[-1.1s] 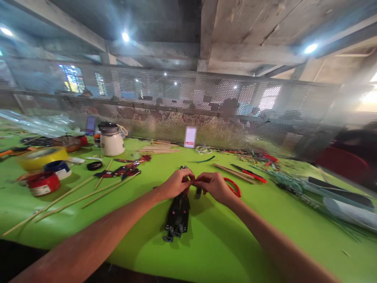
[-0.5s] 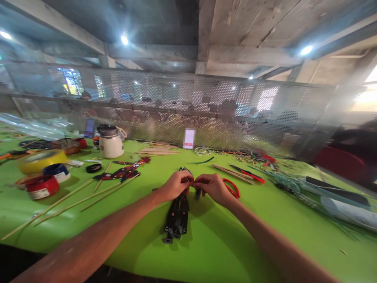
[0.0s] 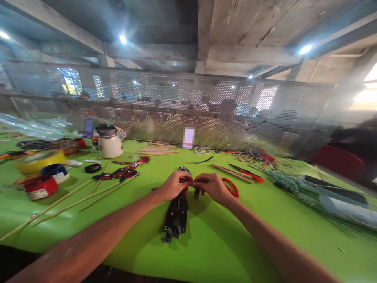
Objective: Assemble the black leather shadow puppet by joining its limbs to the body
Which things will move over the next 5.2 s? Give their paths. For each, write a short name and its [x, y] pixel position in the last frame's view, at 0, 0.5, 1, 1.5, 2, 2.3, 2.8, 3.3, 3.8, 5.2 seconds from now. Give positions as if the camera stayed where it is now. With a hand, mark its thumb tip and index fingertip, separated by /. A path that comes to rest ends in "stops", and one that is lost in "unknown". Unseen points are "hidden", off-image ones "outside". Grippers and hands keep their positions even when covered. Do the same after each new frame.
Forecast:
left hand: [196, 184]/[192, 184] [197, 180]/[192, 182] [197, 180]/[192, 182] [197, 179]/[191, 180] [200, 184]/[193, 184] [199, 184]/[193, 184] [196, 178]/[191, 180] [196, 177]/[191, 180] [194, 176]/[192, 179] [193, 179]/[190, 182]
right hand: [193, 184]/[193, 185] [192, 182]/[193, 184] [190, 182]/[192, 185] [192, 181]/[194, 183] [193, 185]/[196, 186] [192, 185]/[196, 186] [193, 179]/[193, 179] [193, 177]/[192, 180] [192, 176]/[192, 179] [189, 178]/[193, 186]

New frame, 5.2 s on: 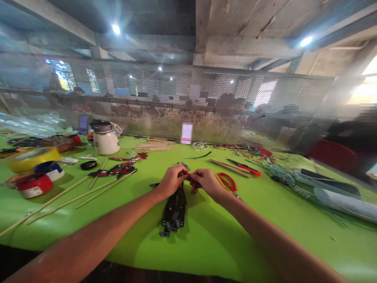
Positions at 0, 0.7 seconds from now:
right hand: [187, 173]/[191, 181] [193, 181]/[194, 180]

